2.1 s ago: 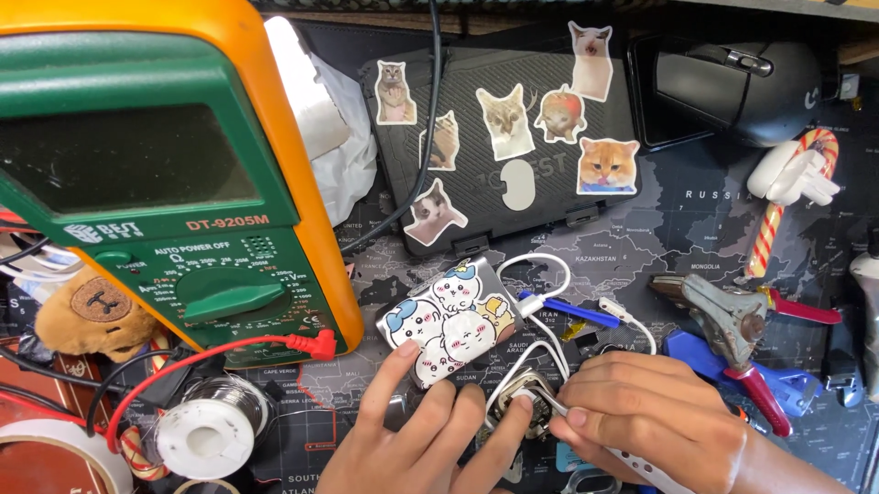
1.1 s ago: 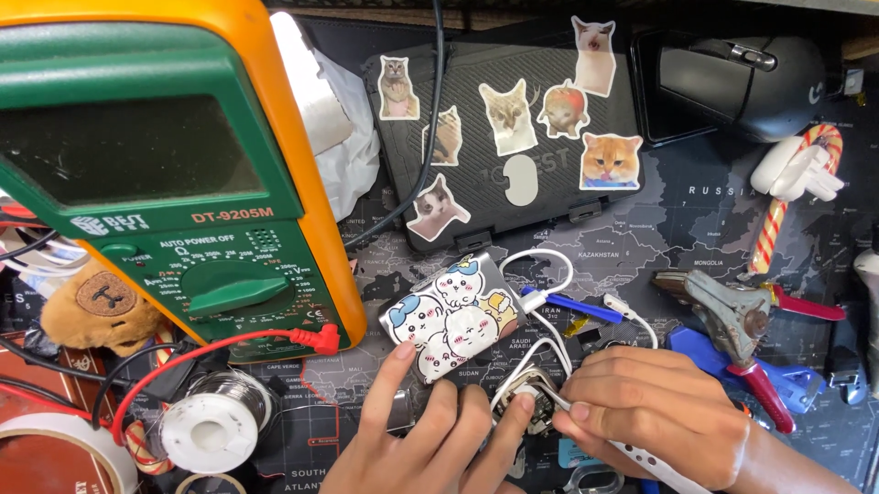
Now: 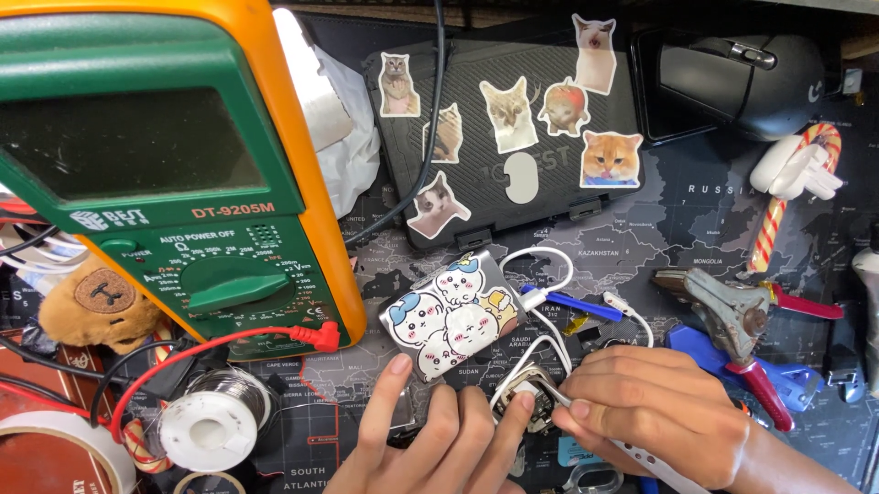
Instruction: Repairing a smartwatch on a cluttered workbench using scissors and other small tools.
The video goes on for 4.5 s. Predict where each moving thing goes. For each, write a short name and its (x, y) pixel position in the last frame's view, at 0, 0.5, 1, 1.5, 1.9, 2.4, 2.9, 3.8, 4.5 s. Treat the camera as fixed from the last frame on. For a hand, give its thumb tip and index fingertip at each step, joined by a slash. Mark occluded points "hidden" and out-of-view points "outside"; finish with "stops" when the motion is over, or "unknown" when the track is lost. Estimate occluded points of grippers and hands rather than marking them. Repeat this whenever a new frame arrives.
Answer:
left hand: (527, 479)/(516, 387) (527, 482)/(516, 388) (531, 486)/(517, 389) (528, 486)/(518, 387) (531, 493)/(521, 386) stops
right hand: (551, 419)/(572, 412) (552, 420)/(573, 413) (553, 418)/(574, 416) (553, 415)/(573, 415) (551, 419)/(581, 420) (551, 413)/(578, 416) (549, 414)/(584, 419) stops

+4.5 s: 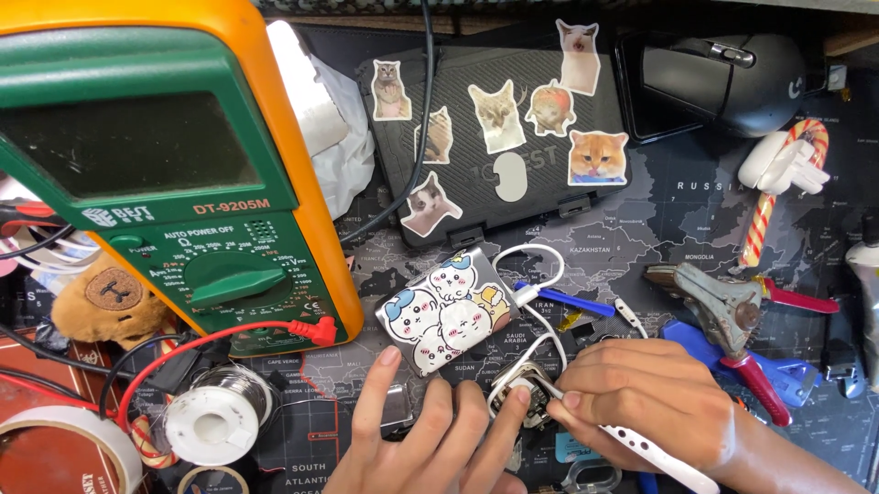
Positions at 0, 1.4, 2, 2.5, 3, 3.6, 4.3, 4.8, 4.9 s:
metal tweezers: (615, 432) (627, 429) (555, 361) (536, 349) (523, 326) (617, 310) (619, 360) (593, 387) (590, 386)
left hand: (527, 487)/(514, 381) (527, 488)/(516, 384) outside/(483, 410) outside/(485, 385) (527, 490)/(482, 384) (529, 493)/(486, 388) (525, 482)/(488, 395) (526, 479)/(487, 397) (528, 475)/(486, 397)
right hand: (542, 404)/(580, 408) (553, 422)/(579, 413) (550, 389)/(531, 370) (545, 387)/(524, 373) (533, 371)/(521, 362) (578, 344)/(595, 336) (597, 407)/(572, 376) (550, 453)/(589, 450) (550, 453)/(579, 450)

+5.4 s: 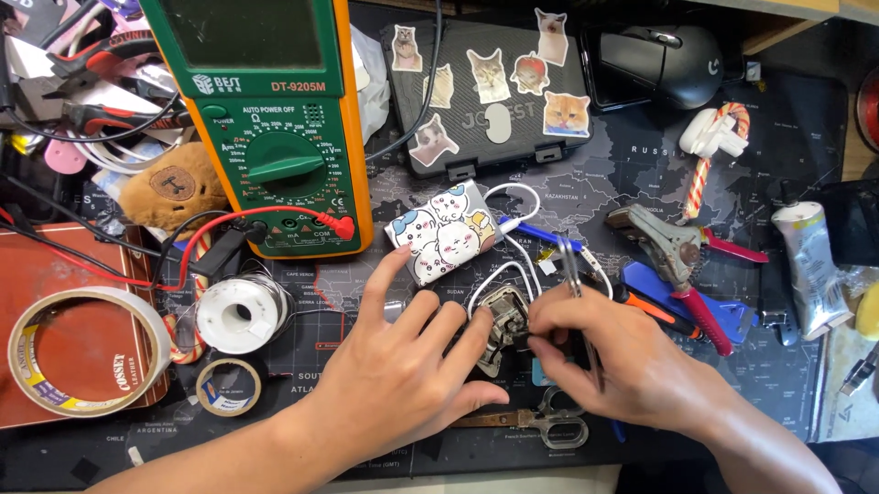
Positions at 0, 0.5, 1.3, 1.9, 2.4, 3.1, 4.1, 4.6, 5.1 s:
metal tweezers: (580, 305) (589, 278) (572, 279) (571, 278) (576, 280) (571, 287) (553, 279) stops
left hand: (516, 390)/(480, 311) (541, 352)/(509, 326) (517, 307)/(495, 312) (506, 302)/(486, 310) (500, 295)/(485, 303) (487, 296)/(490, 301) (484, 290)/(492, 300) (489, 293)/(489, 304) (479, 294)/(475, 304)
right hand: (536, 348)/(536, 326) (534, 320)/(548, 297) (536, 311)/(528, 297) (530, 309)/(533, 302) (533, 305)/(533, 301) (537, 310)/(531, 308) (527, 307)/(526, 312) (525, 308)/(526, 314) (533, 302)/(530, 314)

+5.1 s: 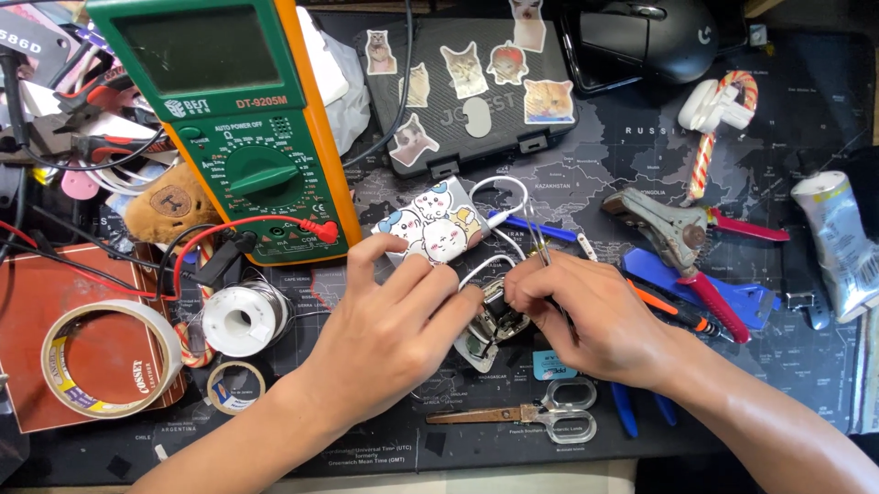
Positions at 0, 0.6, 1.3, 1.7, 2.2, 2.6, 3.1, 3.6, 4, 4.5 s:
metal tweezers: (548, 266) (558, 263) (563, 292) (561, 288) (559, 294) (558, 296) (562, 292) (560, 274) stops
left hand: (465, 287)/(464, 297) (465, 294)/(486, 299) (475, 318)/(488, 302) (464, 313)/(487, 299) (462, 318)/(485, 315) (464, 322)/(485, 310) (457, 320)/(486, 308) (466, 320)/(487, 307) (468, 321)/(488, 308) (474, 318)/(492, 306)
right hand: (528, 292)/(524, 304) (531, 300)/(528, 299) (543, 321)/(536, 317) (543, 323)/(535, 321) (549, 329)/(535, 327) (549, 330)/(534, 330) (548, 319)/(531, 323) (525, 310)/(525, 310) stops

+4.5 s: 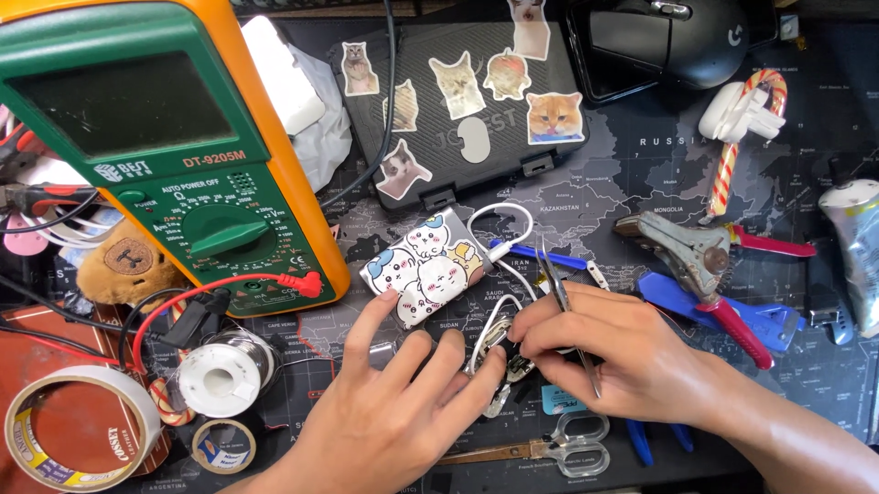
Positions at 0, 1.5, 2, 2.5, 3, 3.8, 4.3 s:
opened smartwatch: (507, 351) (506, 354) (489, 363) (489, 360) (486, 375) (489, 352) (488, 344)
metal tweezers: (569, 316) (570, 318) (575, 360) (559, 359) (534, 308) (538, 307) (548, 308)
left hand: (475, 367)/(494, 350) (458, 361)/(490, 351) (430, 369)/(431, 383) (469, 387)/(443, 402) (452, 386)/(447, 414) (480, 410)/(452, 403) (452, 326)/(518, 310)
right hand: (532, 353)/(527, 352) (533, 349)/(523, 349) (544, 399)/(532, 382) (535, 385)/(523, 375) (509, 351)/(491, 343) (506, 361)/(506, 353) (508, 359)/(510, 360)

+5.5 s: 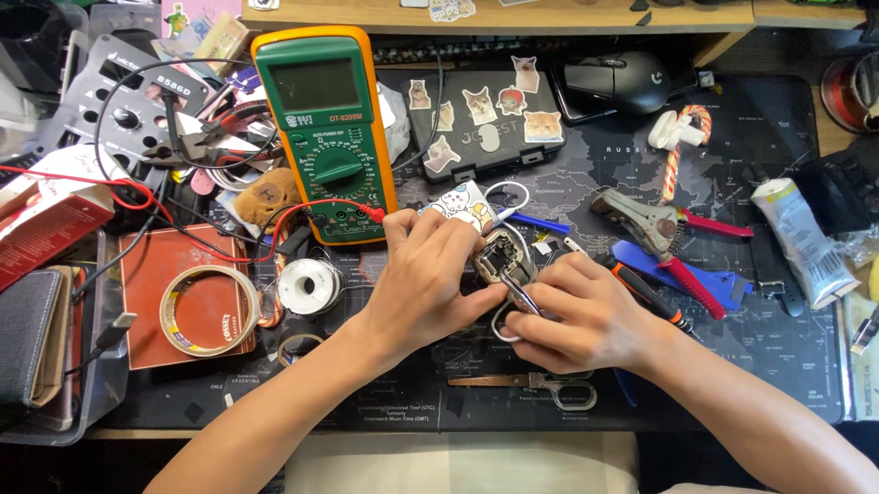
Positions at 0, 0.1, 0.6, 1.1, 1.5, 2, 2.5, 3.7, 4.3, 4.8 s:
opened smartwatch: (500, 257) (497, 253) (490, 266) (509, 290) (509, 291) (508, 290) (505, 290) (505, 290) (508, 292) (516, 287)
metal tweezers: (523, 295) (535, 297) (604, 212) (569, 263) (569, 262) (567, 264) (563, 264) (560, 264) (557, 256) (561, 256)
white charging cable: (501, 318) (505, 317) (566, 270) (534, 233) stops
left hand: (510, 281)/(476, 253) (509, 275)/(471, 246) (502, 291)/(478, 260) (509, 324)/(495, 271) (496, 296)/(508, 261) (496, 294)/(506, 267) (496, 293)/(499, 272) (498, 295)/(490, 275) (501, 296)/(494, 275) (501, 295)/(509, 265)
right hand: (507, 332)/(516, 325) (520, 336)/(530, 327) (589, 274)/(596, 274) (537, 296)/(539, 295) (537, 300)/(541, 297) (534, 300)/(539, 298) (531, 298)/(539, 300) (527, 299)/(538, 302) (524, 301)/(537, 295) (527, 293)/(535, 290)

